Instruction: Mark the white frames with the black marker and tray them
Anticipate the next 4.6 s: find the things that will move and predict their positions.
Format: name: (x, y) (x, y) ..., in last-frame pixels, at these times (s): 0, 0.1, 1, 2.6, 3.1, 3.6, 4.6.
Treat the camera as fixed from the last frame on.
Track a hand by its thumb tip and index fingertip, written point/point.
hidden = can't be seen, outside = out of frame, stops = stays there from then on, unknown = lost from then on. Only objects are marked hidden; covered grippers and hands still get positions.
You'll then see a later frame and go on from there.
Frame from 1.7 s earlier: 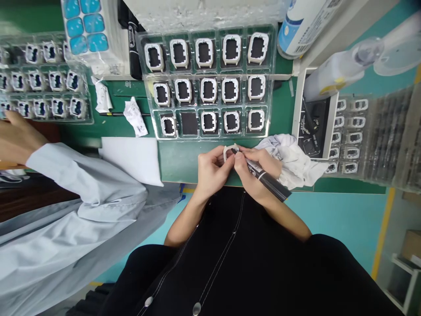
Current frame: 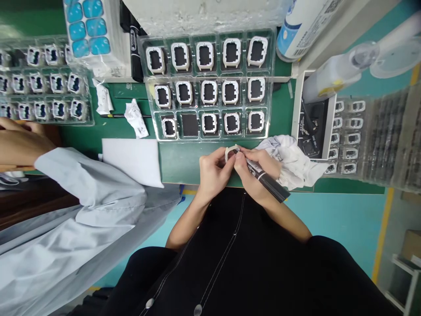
black marker: (264, 178) (265, 180) (268, 191) (267, 194) (267, 193) (266, 193) (266, 187)
white watch frame: (232, 154) (231, 154) (228, 154) (181, 129) (184, 124) stops
white watch frame: (210, 122) (210, 122) (210, 122) (210, 122) (210, 122) (210, 122) (226, 150)
left hand: (240, 153)/(231, 166) (242, 153)/(232, 166) (245, 160)/(235, 160) (193, 130)/(178, 130) (184, 126)/(180, 132) (188, 126)/(186, 128) (233, 149)/(223, 146)

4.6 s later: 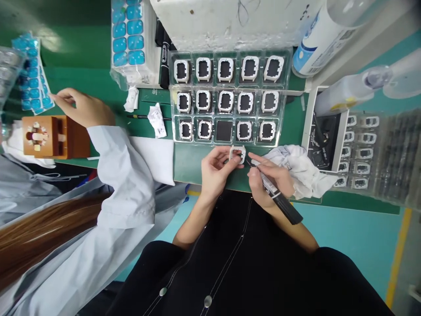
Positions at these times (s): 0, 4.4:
left hand: (245, 155)/(234, 152) (252, 156)/(250, 147)

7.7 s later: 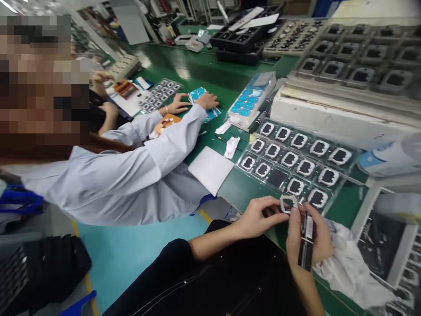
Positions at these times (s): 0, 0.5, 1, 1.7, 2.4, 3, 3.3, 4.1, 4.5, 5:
black marker: (307, 239) (300, 238) (306, 244) (295, 238) (294, 236) (287, 238) (291, 235) (293, 236) (296, 236) (296, 236)
white watch frame: (288, 204) (270, 199) (270, 196) (273, 200) stops
left hand: (298, 221)/(289, 209) (285, 202)/(268, 206) (283, 199)/(276, 197) (284, 205)/(278, 206) (281, 203)/(277, 204) (278, 203)/(272, 209) (279, 203)/(268, 210) (282, 205)/(269, 211) (284, 206)/(271, 211) (286, 207)/(274, 209)
right hand: (293, 209)/(304, 204) (286, 210)/(293, 200) (290, 220)/(306, 214) (276, 211)/(277, 209) (278, 210)/(278, 209) (271, 208)/(268, 208) (273, 207)/(270, 208) (277, 208)/(272, 209) (281, 210)/(277, 211) (281, 209)/(277, 210)

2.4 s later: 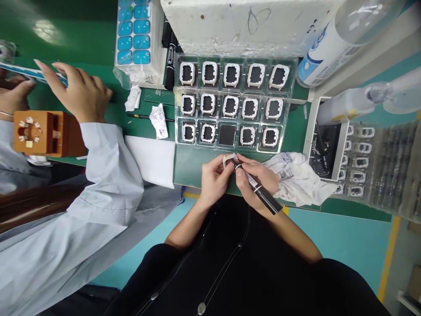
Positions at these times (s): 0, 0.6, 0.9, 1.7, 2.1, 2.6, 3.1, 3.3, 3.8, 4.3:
black marker: (258, 187) (254, 190) (257, 185) (259, 185) (261, 185) (261, 185) (264, 190) stops
left hand: (239, 159)/(238, 160) (238, 160)/(236, 167) (238, 159)/(233, 170) (241, 160)/(234, 171) (243, 160)/(235, 170) (245, 161)/(237, 167) (242, 160)/(237, 166) (239, 158)/(235, 167) stops

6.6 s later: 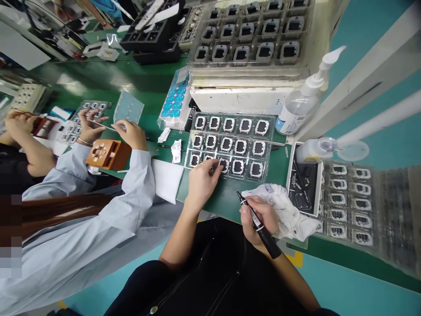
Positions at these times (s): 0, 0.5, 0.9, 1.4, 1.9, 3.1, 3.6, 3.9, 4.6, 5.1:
black marker: (259, 226) (274, 226) (271, 225) (269, 224) (268, 223) (238, 208) (216, 183) (226, 195) (258, 230) (245, 226)
white watch frame: (237, 166) (238, 165) (239, 168) (223, 185) (220, 176) (225, 189) (220, 194) (220, 198) (217, 195) (215, 191)
left hand: (220, 166)/(220, 165) (242, 168)/(239, 165) (239, 170)/(238, 164) (234, 183)/(225, 185) (228, 175)/(224, 178) (236, 191)/(233, 187) (236, 194)/(218, 188) (232, 194)/(217, 189) (227, 196)/(229, 187) (224, 192)/(227, 190)
right hand: (242, 205)/(245, 203) (258, 205)/(261, 204) (256, 204)/(261, 203) (254, 203)/(260, 201) (254, 201)/(258, 201) (235, 188)/(234, 185) (228, 173)/(223, 163) unknown

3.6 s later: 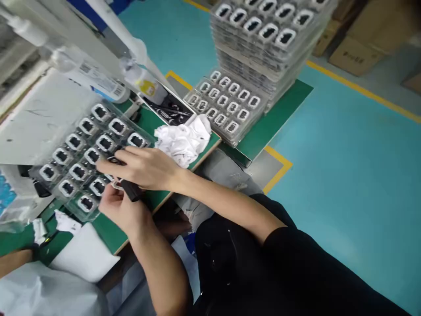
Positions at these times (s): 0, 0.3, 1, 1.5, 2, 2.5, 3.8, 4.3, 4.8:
black marker: (128, 186) (140, 180) (175, 164) (133, 170) (135, 180) (138, 179) (147, 177) (148, 177) (152, 174)
white watch frame: (117, 184) (115, 184) (122, 183) (117, 183) (123, 180) (124, 180) stops
left hand: (142, 169)/(135, 186) (119, 169)/(133, 188) (110, 175)/(135, 172) (104, 176)/(133, 175) (137, 174)/(142, 173) (135, 175)/(141, 173) (138, 174)/(147, 181) (141, 174)/(148, 180) (139, 171)/(145, 177)

